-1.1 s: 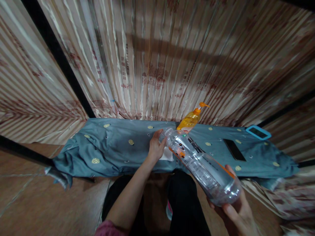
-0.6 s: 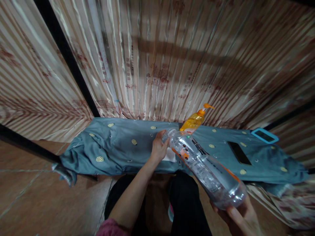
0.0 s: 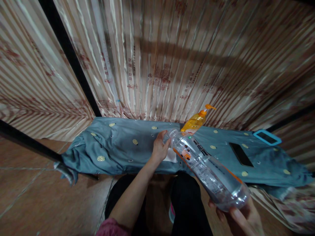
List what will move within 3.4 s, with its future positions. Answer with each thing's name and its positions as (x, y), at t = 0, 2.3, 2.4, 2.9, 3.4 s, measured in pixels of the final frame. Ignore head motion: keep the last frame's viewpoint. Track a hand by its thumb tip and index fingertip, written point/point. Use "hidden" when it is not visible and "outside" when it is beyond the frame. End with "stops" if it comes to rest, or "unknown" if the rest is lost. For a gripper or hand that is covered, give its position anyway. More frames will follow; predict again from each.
right hand: (228, 198)/(226, 178) (220, 199)/(230, 174) (220, 198)/(231, 175) (225, 195)/(233, 174) (220, 196)/(230, 175)

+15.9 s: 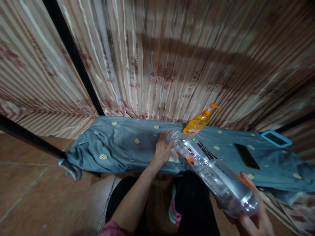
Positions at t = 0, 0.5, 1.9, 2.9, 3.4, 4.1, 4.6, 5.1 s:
large clear plastic bottle with silver and orange label: (217, 174) (218, 175) (218, 175) (218, 175) (217, 174) (217, 174) (214, 173) (210, 172)

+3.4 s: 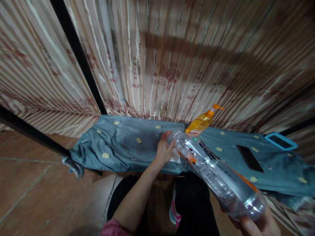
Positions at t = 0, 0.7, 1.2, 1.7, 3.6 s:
large clear plastic bottle with silver and orange label: (220, 176) (220, 176) (217, 174) (212, 173) (223, 176)
right hand: (233, 203)/(240, 183) (236, 204)/(239, 183) (235, 203)/(237, 182) (231, 205)/(232, 181) (247, 205)/(240, 180)

